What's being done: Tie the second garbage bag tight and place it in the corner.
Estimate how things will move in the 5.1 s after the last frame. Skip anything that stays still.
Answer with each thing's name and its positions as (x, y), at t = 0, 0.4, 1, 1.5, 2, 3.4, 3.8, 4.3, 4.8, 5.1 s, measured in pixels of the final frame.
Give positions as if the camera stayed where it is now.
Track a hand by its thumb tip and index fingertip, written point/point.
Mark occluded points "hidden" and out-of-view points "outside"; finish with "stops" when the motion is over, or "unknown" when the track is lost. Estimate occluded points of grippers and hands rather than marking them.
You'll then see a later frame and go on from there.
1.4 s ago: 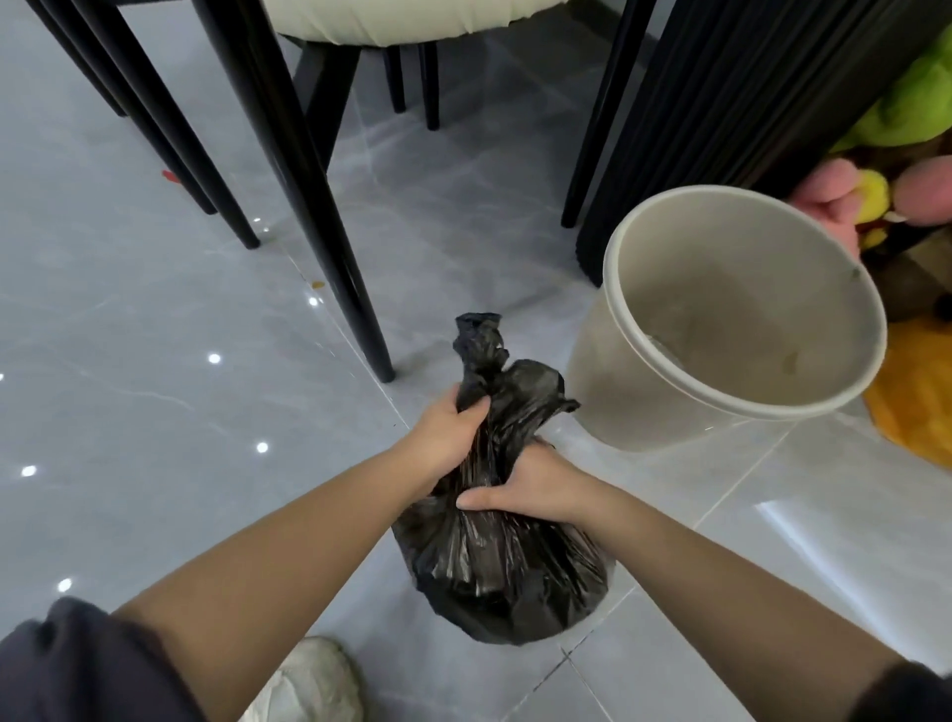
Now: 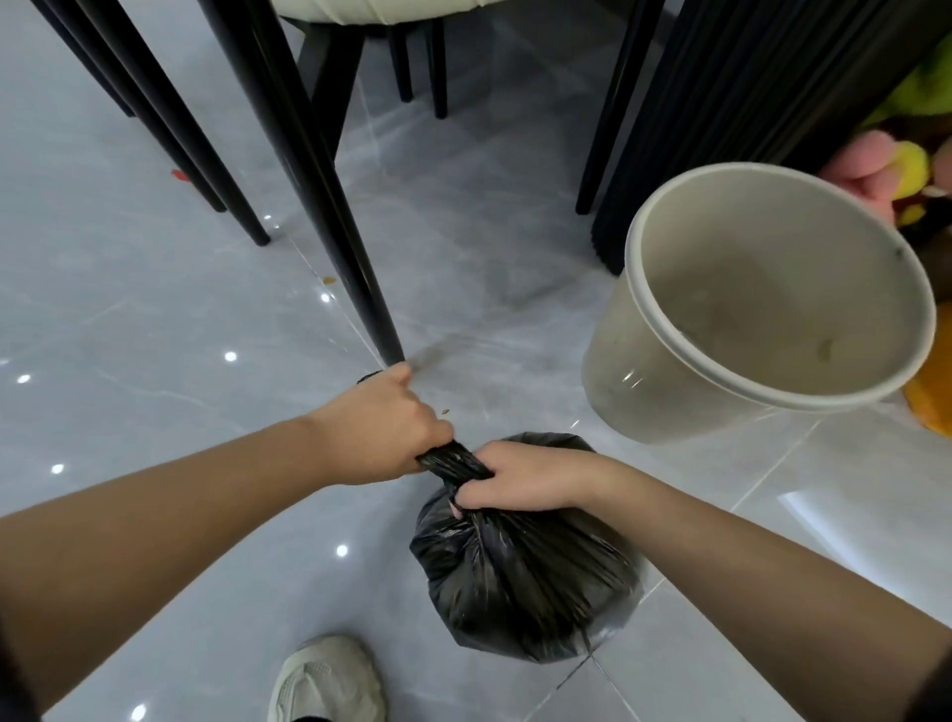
black garbage bag: (524, 554) (526, 528) (514, 512) (522, 494) (519, 485) (507, 466) (507, 462) (515, 462) (518, 478) (500, 485)
left hand: (423, 440)/(415, 447) (470, 424)/(467, 466) (467, 455)/(452, 455) (477, 425)/(498, 427) (466, 464)/(446, 482) (465, 457)/(428, 476) (492, 488)/(468, 519) (504, 512)/(469, 521) (498, 405)/(503, 409) (543, 392)/(531, 390)
right hand: (448, 504)/(463, 517) (444, 479)/(457, 506) (479, 457)/(494, 471) (494, 426)/(483, 445) (494, 429)/(489, 427) (502, 425)/(497, 432) (514, 421)/(504, 416) (536, 429)/(524, 433) (556, 468)/(535, 467) (571, 486)/(548, 485)

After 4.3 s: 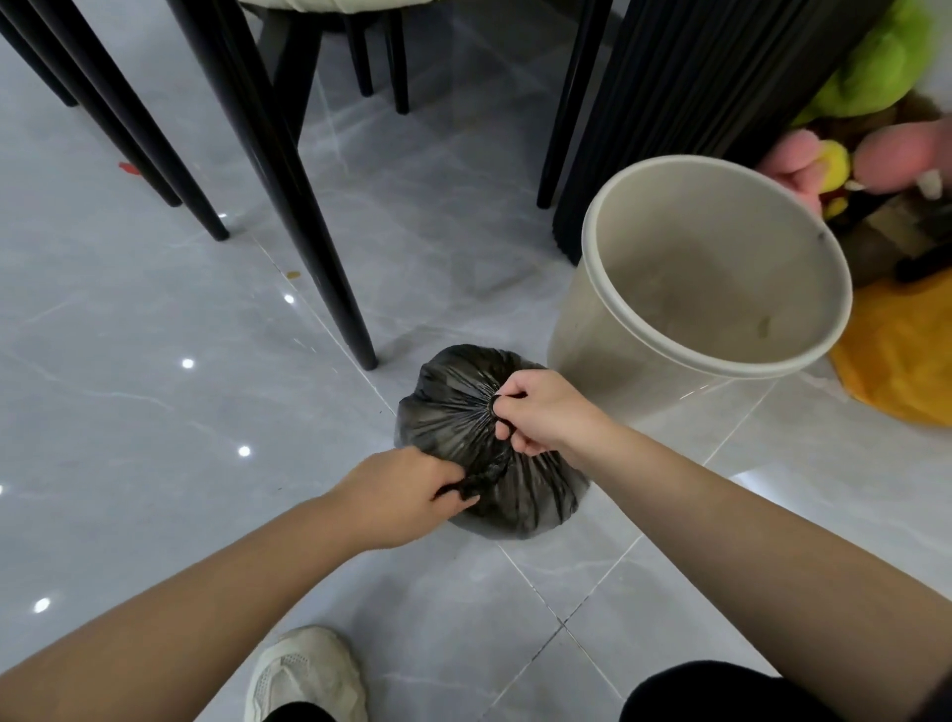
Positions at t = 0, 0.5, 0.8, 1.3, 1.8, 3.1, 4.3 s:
black garbage bag: (485, 441) (489, 456) (471, 464) (477, 472) (485, 485) (490, 436) (498, 424)
left hand: (476, 489)/(442, 500) (467, 387)/(473, 391) (510, 373)/(498, 372) (478, 413)/(469, 407) (484, 412)/(461, 415) (477, 390)/(478, 382) (480, 394)/(467, 361)
right hand: (505, 409)/(493, 412) (525, 445)/(505, 445) (539, 461)/(517, 461) (503, 444)/(490, 445) (490, 426)/(483, 423) (498, 389)/(488, 381) (503, 377)/(507, 375)

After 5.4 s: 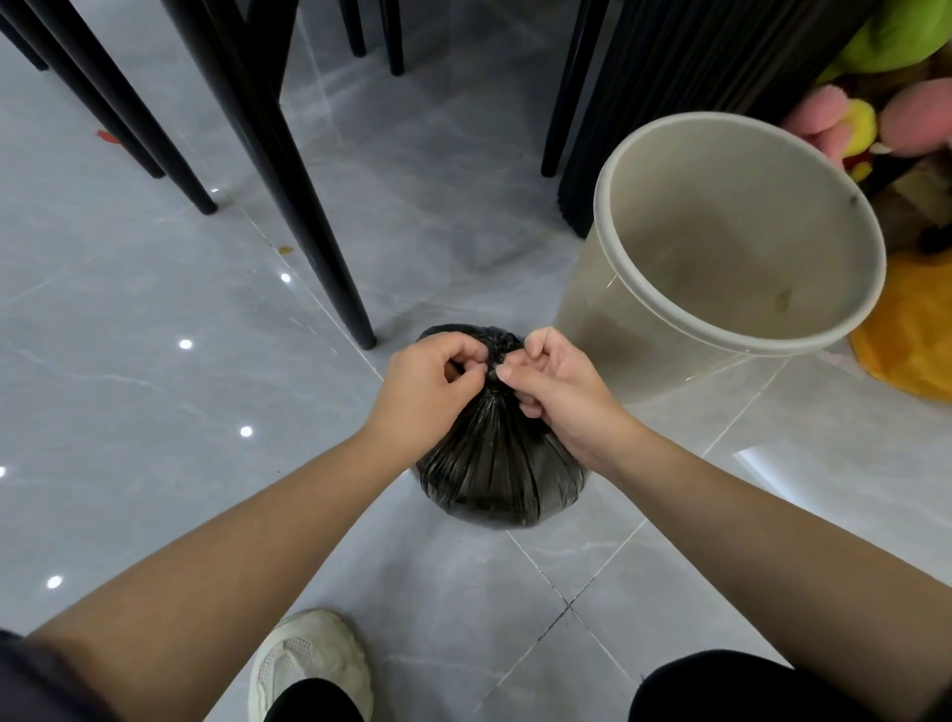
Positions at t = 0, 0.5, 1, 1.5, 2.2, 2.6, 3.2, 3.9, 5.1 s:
left hand: (479, 369)/(492, 359) (482, 374)/(484, 374) (486, 375)/(492, 392) (490, 393)/(494, 398) (491, 416)/(504, 403) (486, 404)/(504, 399) (506, 401)/(506, 394) (498, 399)/(503, 387) (489, 392)/(480, 377)
right hand: (499, 369)/(534, 355) (503, 381)/(525, 363) (504, 387)/(499, 378) (514, 395)/(518, 398) (507, 419)/(517, 419) (513, 406)/(494, 397) (521, 382)/(519, 384) (538, 379)/(545, 373) (523, 404)/(518, 396)

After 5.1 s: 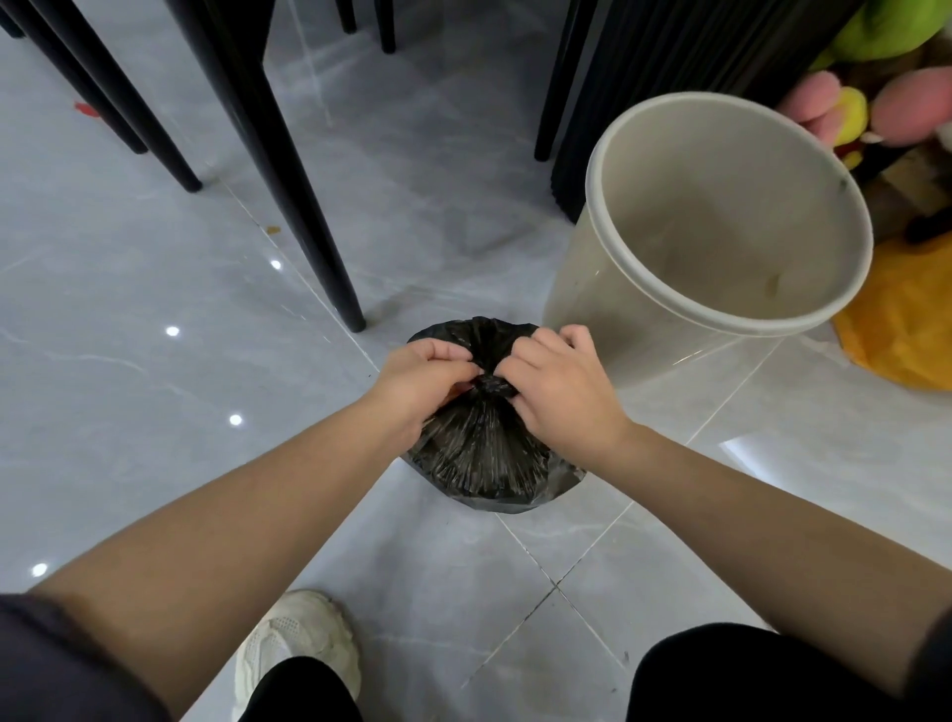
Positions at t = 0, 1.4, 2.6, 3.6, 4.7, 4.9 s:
left hand: (479, 373)/(470, 357) (478, 367)/(483, 353) (483, 358)/(481, 334) (477, 365)/(480, 372) (483, 360)/(487, 369) (485, 361)/(488, 372)
right hand: (513, 384)/(508, 377) (516, 350)/(502, 359) (495, 362)/(499, 355) (498, 367)/(502, 351) (499, 363)/(497, 359) (498, 364)/(496, 361)

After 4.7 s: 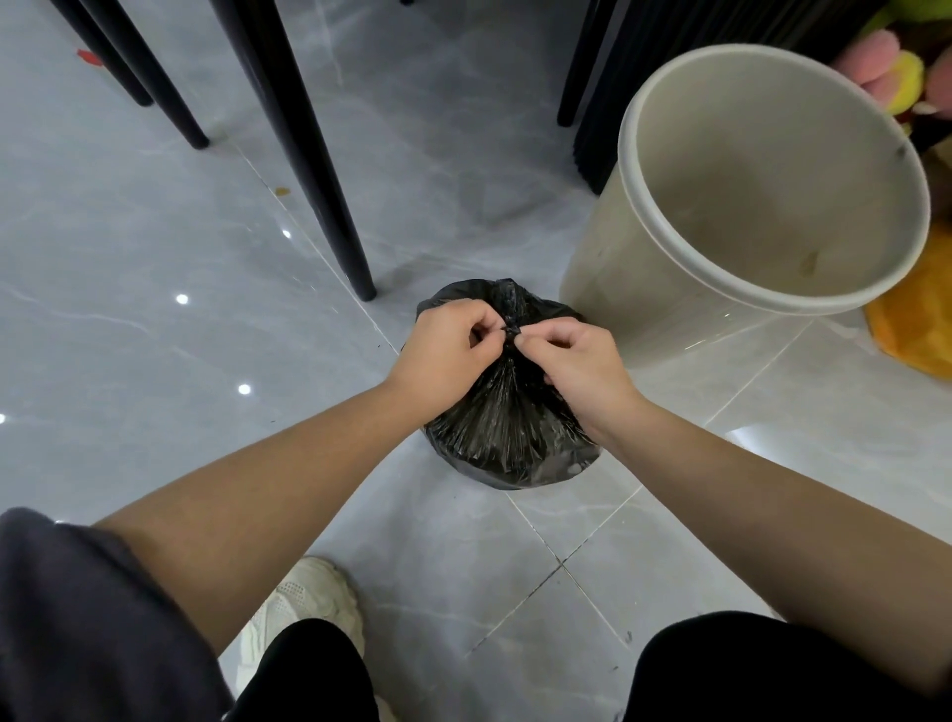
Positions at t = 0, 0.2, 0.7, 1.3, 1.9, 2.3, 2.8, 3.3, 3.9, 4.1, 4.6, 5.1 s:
black garbage bag: (507, 389) (507, 389) (507, 385) (510, 389) (506, 390) (493, 370) (338, 117) hidden hidden hidden hidden outside
left hand: (499, 332)/(503, 341) (501, 333)/(504, 344) (515, 352)/(513, 358) (500, 340)/(503, 349) (479, 330)/(479, 334) (459, 314)/(458, 318) (249, 8)/outside unknown
right hand: (516, 336)/(514, 331) (515, 336)/(513, 332) (515, 328)/(510, 320) (515, 342)/(510, 338) (502, 351)/(496, 344) (486, 327)/(497, 329) (359, 56)/(384, 89) unknown

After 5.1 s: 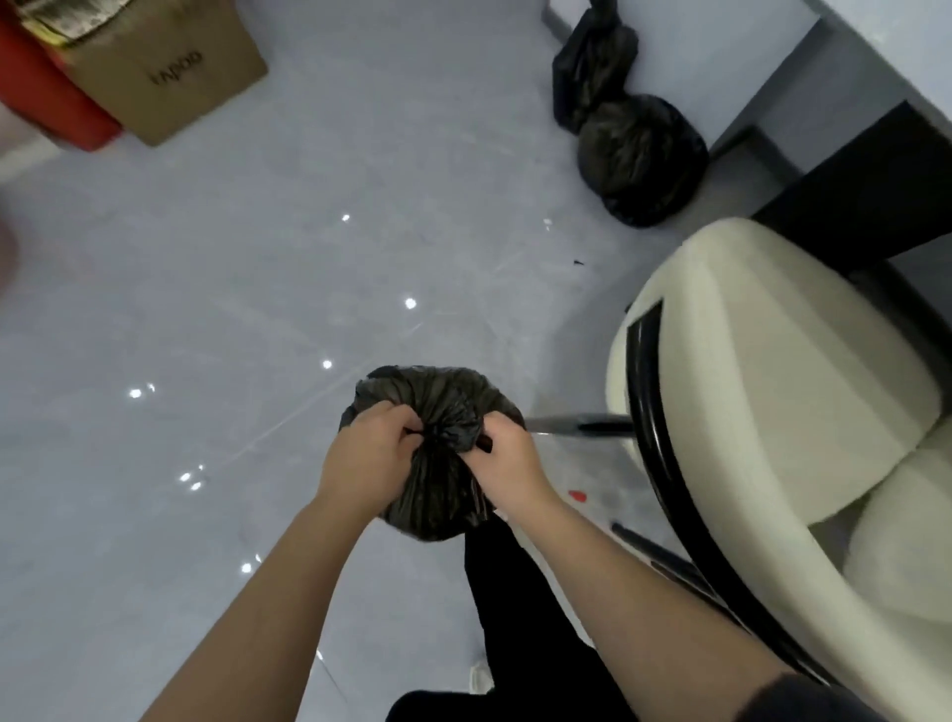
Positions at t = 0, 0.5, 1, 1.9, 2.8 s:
black garbage bag: (436, 450) (432, 222) (495, 116) (575, 128) (559, 136)
left hand: (414, 429)/(416, 424) (411, 202)/(415, 201) (493, 90)/(495, 91) (575, 113)/(574, 119) (562, 133)/(579, 127)
right hand: (456, 437)/(458, 439) (469, 218)/(463, 198) (528, 109)/(531, 89) (588, 129)/(585, 131) (569, 143)/(576, 143)

